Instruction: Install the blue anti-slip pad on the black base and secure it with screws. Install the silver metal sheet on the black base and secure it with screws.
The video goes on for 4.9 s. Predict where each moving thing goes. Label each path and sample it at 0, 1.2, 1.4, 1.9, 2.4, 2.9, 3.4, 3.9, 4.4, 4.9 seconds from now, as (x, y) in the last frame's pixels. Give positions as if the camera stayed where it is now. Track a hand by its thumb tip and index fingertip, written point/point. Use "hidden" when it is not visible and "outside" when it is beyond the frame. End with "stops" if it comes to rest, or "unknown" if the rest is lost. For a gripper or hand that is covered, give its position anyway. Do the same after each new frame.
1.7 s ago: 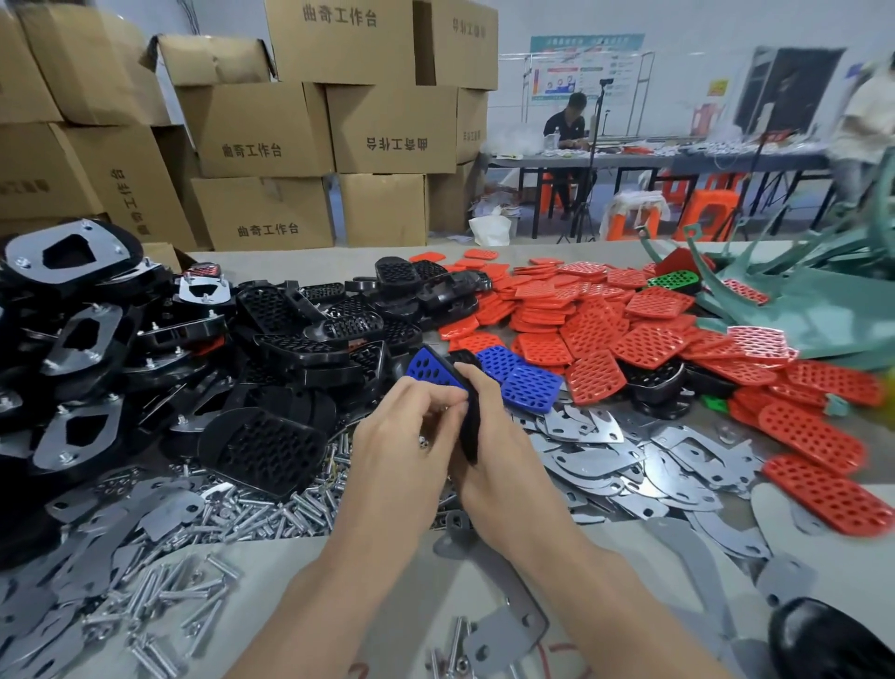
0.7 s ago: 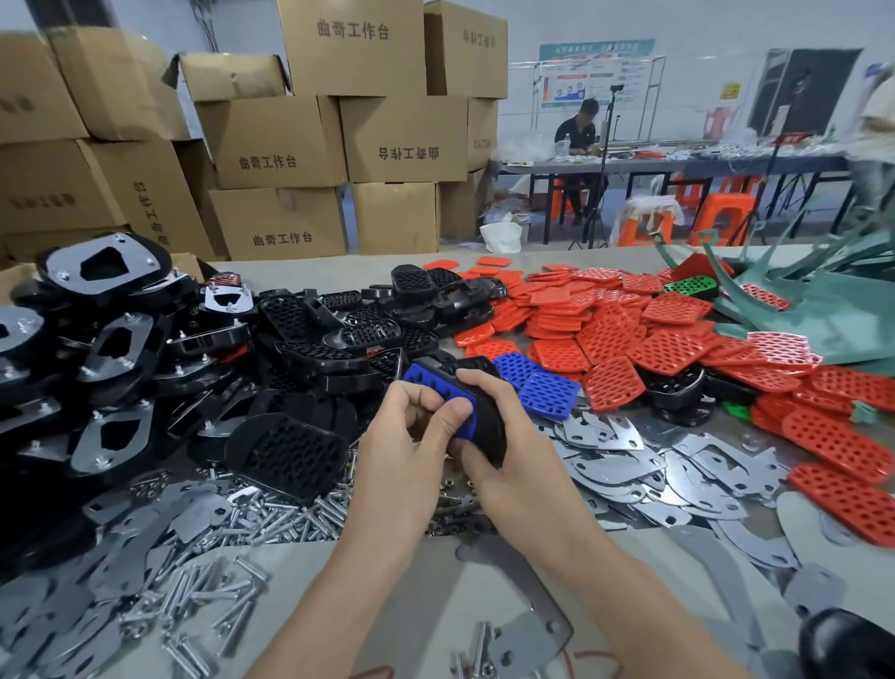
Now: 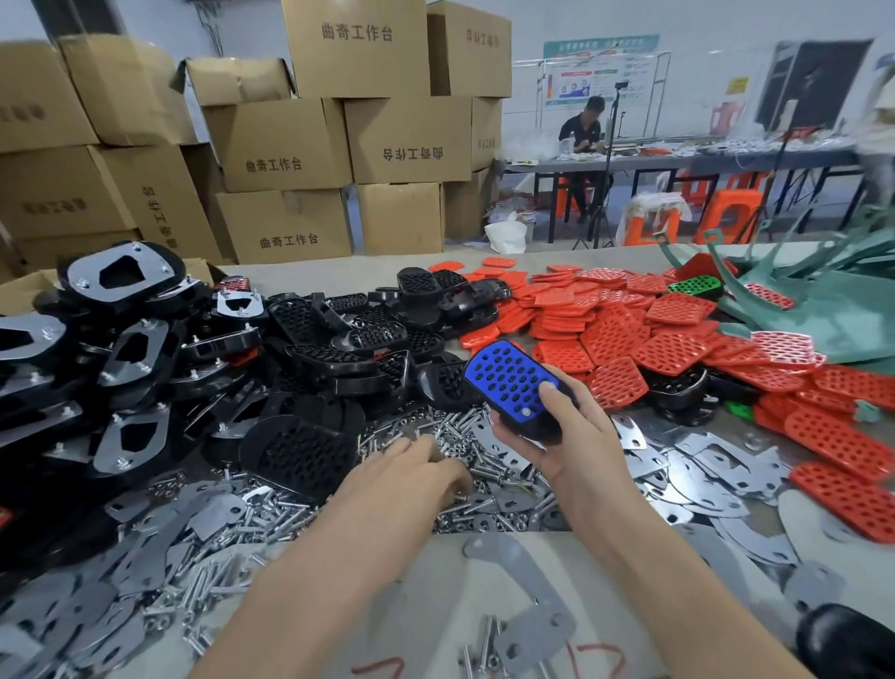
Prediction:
black plastic base: (531, 399) (501, 414) (503, 415) (501, 418) (493, 409) (487, 464) (523, 430) (524, 429) (591, 388) (609, 391)
blue perforated anti-slip pad: (515, 382) (467, 411) (468, 413) (465, 420) (458, 420) hidden hidden hidden hidden hidden
left hand: (457, 475)/(479, 463) (417, 396)/(415, 400) (424, 401)/(422, 407) (432, 415)/(429, 420) (425, 414)/(431, 395) (407, 430)/(454, 412) (468, 459)/(471, 446) (461, 456)/(466, 457) (517, 450)/(521, 427) (509, 433)/(498, 423)
right hand: (537, 387)/(529, 375) (471, 435)/(483, 377) (472, 436)/(482, 380) (472, 439)/(478, 382) (474, 431)/(477, 384) (484, 405)/(436, 414) (509, 415)/(490, 398) (514, 408)/(496, 384) (620, 368)/(592, 347) (632, 371)/(605, 351)

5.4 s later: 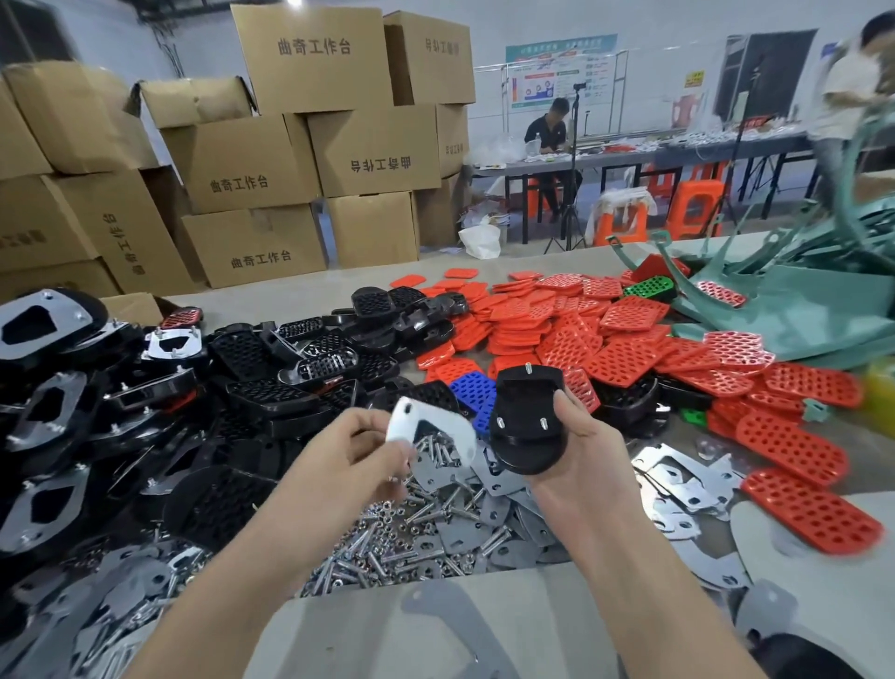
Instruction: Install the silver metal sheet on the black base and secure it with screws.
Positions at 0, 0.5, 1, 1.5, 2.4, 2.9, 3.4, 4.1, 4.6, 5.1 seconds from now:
black plastic base: (529, 419) (482, 442) (463, 448) (456, 461) (456, 469) (432, 462) (407, 448) (416, 448) (495, 408) (512, 408)
curved silver metal sheet: (436, 420) (402, 416) (400, 434) (417, 448) (432, 467) (405, 456) (383, 446) (388, 433) (473, 396) (490, 397)
left hand: (409, 446)/(406, 436) (403, 456)/(404, 438) (414, 452)/(433, 437) (427, 468)/(445, 453) (433, 457)/(424, 497) (398, 436)/(398, 425) (373, 429)/(371, 408) (390, 433)/(406, 430) (475, 522)/(474, 503) (446, 479)/(448, 454)
right hand: (545, 396)/(520, 373) (490, 409)/(461, 397) (477, 423)/(455, 402) (459, 427)/(438, 403) (445, 434)/(433, 412) (415, 467)/(403, 414) (408, 473)/(398, 437) (402, 483)/(392, 455) (468, 426)/(477, 395) (483, 424)/(493, 396)

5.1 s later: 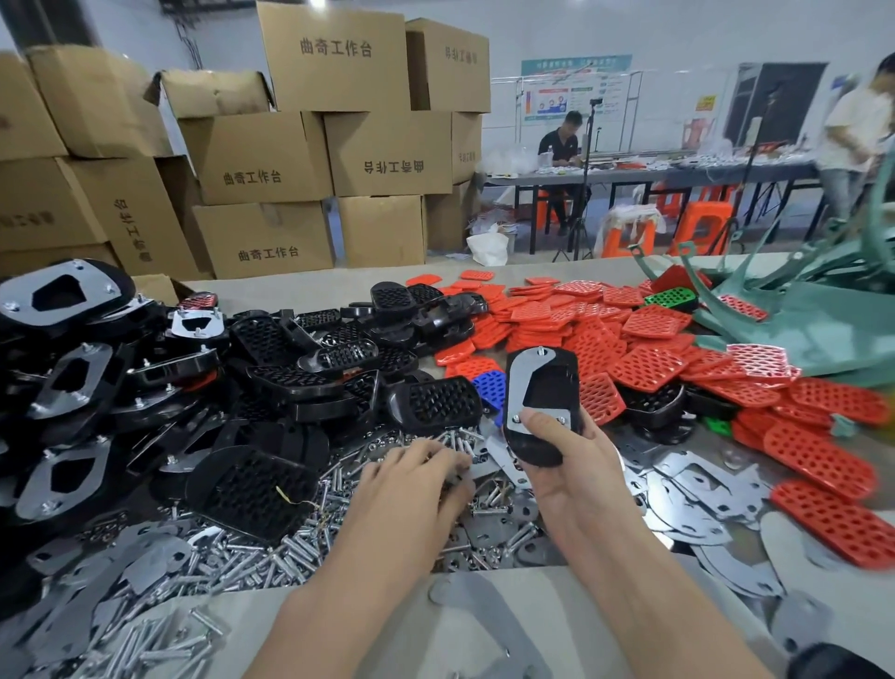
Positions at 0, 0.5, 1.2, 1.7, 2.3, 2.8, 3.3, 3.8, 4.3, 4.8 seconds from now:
black plastic base: (543, 405) (552, 400) (551, 387) (553, 386) (455, 427) (436, 441) (444, 440) (426, 448) (435, 435) (692, 349)
curved silver metal sheet: (520, 392) (530, 387) (526, 374) (528, 372) (424, 417) (404, 430) (417, 427) (394, 435) (403, 421) (663, 335)
wide L-shaped silver metal sheet: hidden hidden hidden hidden hidden (122, 567) (161, 453) (234, 526) stops
grey angled metal sheet: (501, 627) (501, 627) (483, 591) (532, 630) stops
long curved grey metal sheet: hidden hidden hidden hidden hidden (702, 624) (702, 624) (702, 624) (704, 670) outside
left hand: (473, 472)/(473, 448) (454, 494)/(463, 468) outside (490, 567)/(482, 536) outside/(425, 584) (82, 600)/(81, 604) (116, 480)/(128, 482) (61, 544)/(82, 522) outside/(87, 622) outside/(713, 591)
right hand: (513, 418)/(524, 392) (521, 413)/(536, 387) (520, 400)/(534, 374) (524, 397)/(536, 370) (430, 448)/(438, 425) (413, 463)/(414, 429) (441, 466)/(418, 417) (423, 478)/(399, 424) (433, 462)/(407, 405) (667, 369)/(680, 330)

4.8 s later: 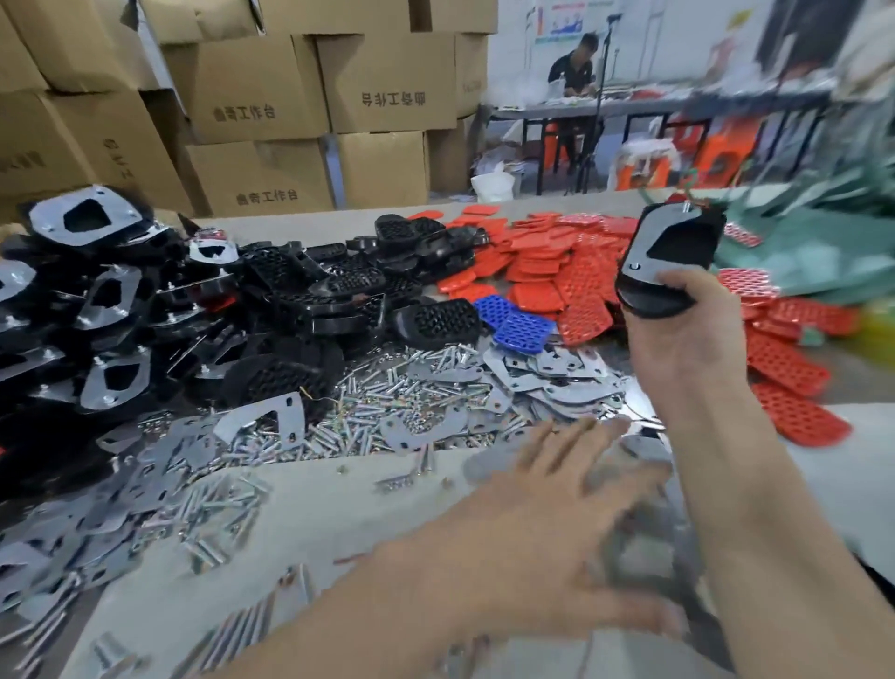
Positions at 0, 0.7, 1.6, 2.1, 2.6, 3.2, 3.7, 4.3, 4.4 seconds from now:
black plastic base: (670, 259) (696, 244) (685, 252) (668, 254) (672, 260) (682, 265) (679, 267) (615, 289) (578, 300)
curved silver metal sheet: (645, 246) (668, 230) (658, 237) (643, 239) (648, 245) (658, 250) (656, 251) (594, 272) (561, 285)
second curved silver metal sheet: hidden hidden hidden hidden hidden hidden (505, 326) (493, 304) (476, 300)
long curved grey metal sheet: (646, 539) (553, 431) hidden hidden hidden hidden hidden hidden hidden
left hand: (671, 603)/(662, 447) (514, 387)/(534, 370) (447, 396)/(470, 368) (389, 349)/(408, 322) (544, 400)/(530, 363) (513, 334)/(511, 309) (477, 284)/(484, 308) (462, 321)/(471, 324) (460, 331)/(470, 334)
right hand: (646, 277)/(660, 242) (668, 261)/(675, 222) (659, 267)/(671, 231) (642, 271)/(653, 234) (647, 276)/(659, 243) (656, 279)/(664, 243) (656, 278)/(659, 246) (599, 297)/(600, 268) (567, 313)/(568, 280)

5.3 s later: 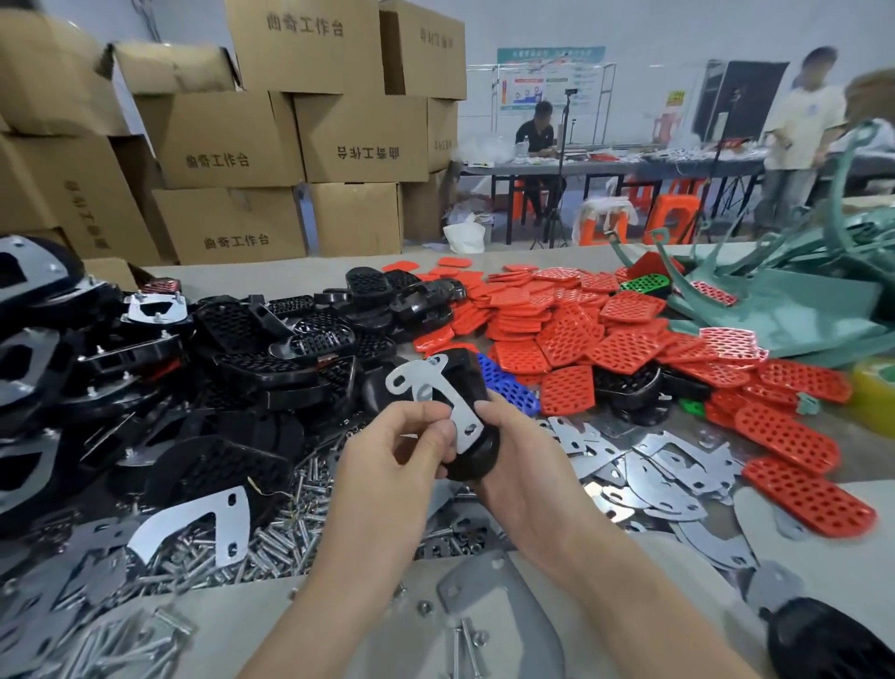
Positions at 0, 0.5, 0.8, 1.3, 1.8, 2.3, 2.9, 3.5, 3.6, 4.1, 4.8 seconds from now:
black plastic base: (456, 416) (451, 420) (449, 422) (449, 431) (444, 454) (445, 455) (454, 437) (499, 408) (509, 404) (521, 400) (530, 411)
curved silver metal sheet: (403, 381) (414, 389) (410, 392) (417, 432) (410, 452) (416, 456) (425, 426) (477, 399) (489, 393) (500, 383) (506, 396)
second curved silver metal sheet: (450, 399) (448, 398) (444, 400) (447, 408) (446, 426) (458, 428) (471, 409) (520, 384) (533, 378) (548, 375) (557, 383)
left hand: (446, 423)/(457, 417) (440, 420)/(457, 414) (444, 427)/(457, 424) (397, 400)/(405, 383) (394, 400)/(399, 374) (412, 402)/(431, 386) (473, 445)/(415, 362) (422, 408)/(422, 377) (413, 432)/(424, 429) (341, 470)/(357, 451) (379, 456)/(384, 451)
right hand: (472, 409)/(438, 394) (466, 421)/(430, 410) (447, 417)/(431, 398) (442, 428)/(433, 397) (439, 446)/(414, 407) (434, 429)/(413, 402) (456, 400)/(434, 379) (492, 393)/(478, 368) (506, 385)/(493, 365) (505, 402)/(501, 368) (544, 366)/(516, 362)

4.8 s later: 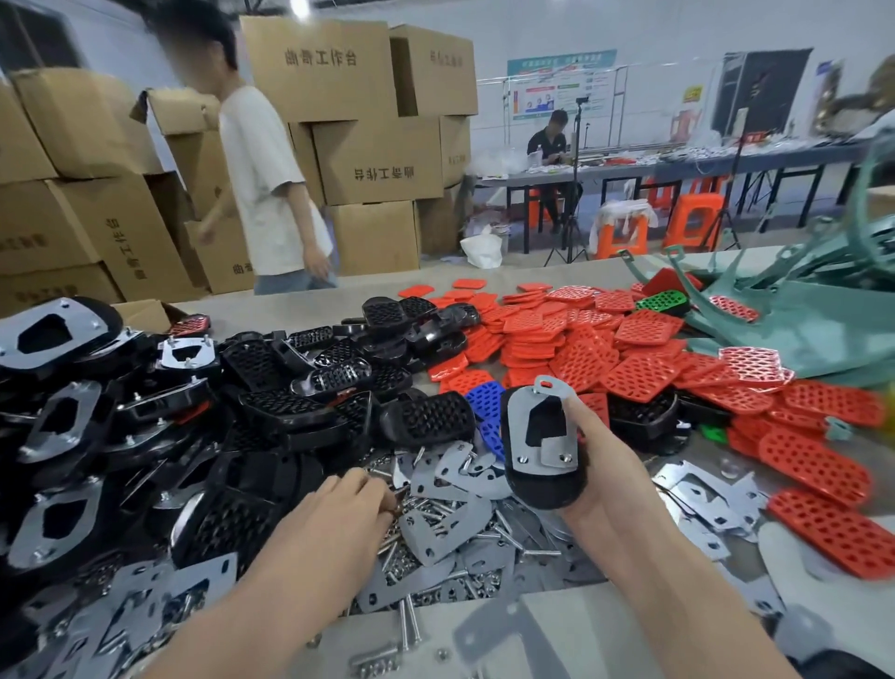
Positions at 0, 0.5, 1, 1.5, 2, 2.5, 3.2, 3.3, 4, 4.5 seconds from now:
black plastic base: (543, 445) (514, 462) (500, 462) (486, 468) (484, 478) (484, 476) (480, 480) (480, 482) (459, 495) (456, 491)
curved silver metal sheet: (517, 431) (487, 457) (476, 449) (462, 455) (456, 447) (461, 461) (457, 467) (455, 468) (433, 487) (428, 487)
second curved silver metal sheet: (568, 417) (529, 431) (524, 433) (511, 439) (497, 446) (509, 446) (503, 450) (503, 451) (473, 463) (467, 462)
left hand: (395, 495)/(401, 488) (483, 398)/(495, 393) (343, 523)/(367, 527) (409, 470)/(428, 464) (491, 500)/(485, 496) (350, 485)/(363, 483) (355, 508)/(370, 503) (354, 502)/(372, 491) (435, 416)/(453, 400) (444, 412)/(458, 425)
right hand: (554, 401)/(527, 396) (507, 433)/(502, 402) (498, 439)/(493, 415) (482, 468)/(480, 416) (476, 480)/(470, 420) (478, 475)/(477, 423) (476, 482)/(479, 422) (475, 486)/(478, 423) (456, 494)/(445, 443) (459, 490)/(447, 438)

